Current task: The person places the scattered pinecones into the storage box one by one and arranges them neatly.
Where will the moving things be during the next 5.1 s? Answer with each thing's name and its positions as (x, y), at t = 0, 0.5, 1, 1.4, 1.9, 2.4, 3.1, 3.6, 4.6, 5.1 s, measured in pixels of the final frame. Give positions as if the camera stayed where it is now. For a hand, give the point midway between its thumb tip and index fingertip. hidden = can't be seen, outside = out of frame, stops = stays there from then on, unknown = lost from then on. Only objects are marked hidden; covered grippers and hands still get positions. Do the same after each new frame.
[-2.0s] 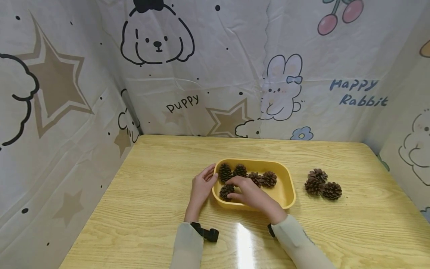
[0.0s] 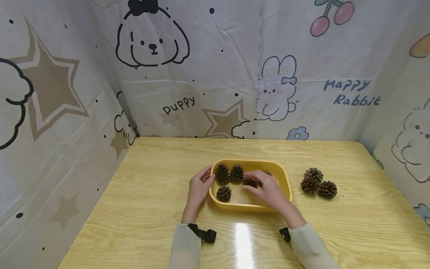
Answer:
brown pinecone: (327, 190) (327, 190) (327, 190) (327, 190) (327, 190) (327, 190) (328, 190) (329, 189) (332, 182) (327, 179)
right hand: (242, 180) (260, 175) (286, 174) (305, 174) (323, 176) (327, 182) (325, 185) (328, 183) (333, 178) (328, 176)

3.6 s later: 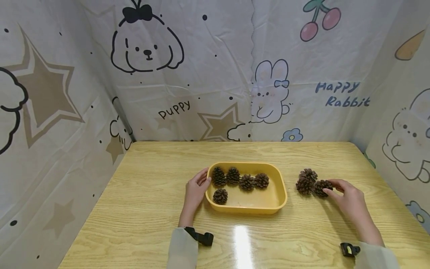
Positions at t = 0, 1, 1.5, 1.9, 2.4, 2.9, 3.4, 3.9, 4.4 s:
brown pinecone: (323, 188) (325, 181) (320, 179) (310, 177) (296, 178) (280, 179) (263, 182) (245, 189) (238, 194)
right hand: (322, 183) (327, 177) (321, 176) (312, 176) (301, 175) (284, 176) (266, 180) (247, 185) (239, 189)

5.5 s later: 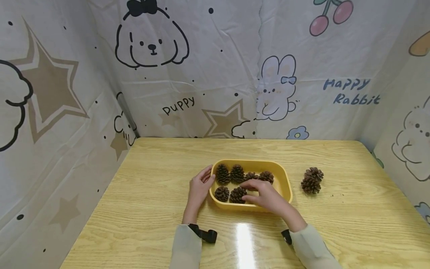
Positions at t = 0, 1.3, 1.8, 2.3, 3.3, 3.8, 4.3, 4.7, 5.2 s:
right hand: (240, 191) (240, 190) (240, 190) (244, 185) (278, 176) (297, 175) (309, 178) (311, 181) (311, 184)

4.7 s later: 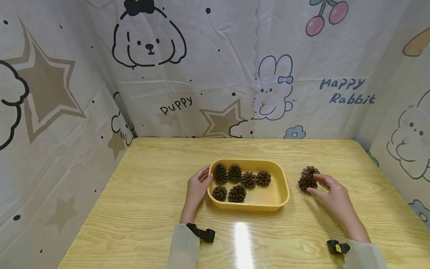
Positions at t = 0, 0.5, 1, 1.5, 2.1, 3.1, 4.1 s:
brown pinecone: (307, 184) (307, 184) (307, 184) (307, 181) (304, 179) (298, 177) (280, 178)
right hand: (308, 180) (308, 183) (308, 183) (307, 179) (307, 178) (300, 177) (283, 177)

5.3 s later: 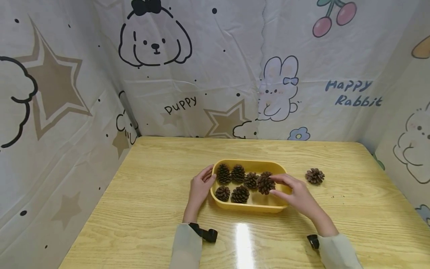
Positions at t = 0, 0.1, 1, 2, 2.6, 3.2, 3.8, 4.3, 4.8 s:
brown pinecone: (266, 185) (265, 185) (261, 191) (256, 196) stops
right hand: (269, 183) (268, 183) (261, 189) (256, 193) (255, 193) (255, 192) (256, 188) (271, 176) (285, 170)

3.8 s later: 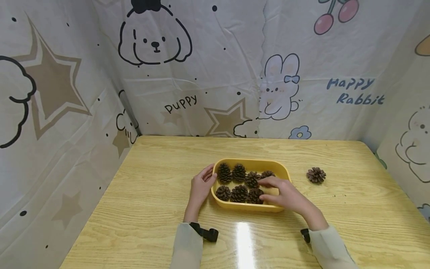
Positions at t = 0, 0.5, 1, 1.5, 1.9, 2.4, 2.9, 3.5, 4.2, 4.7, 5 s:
right hand: (257, 188) (272, 176) (286, 169) (298, 166) (308, 165) (315, 166) (315, 169) (314, 170) (315, 167) (313, 168) (311, 169)

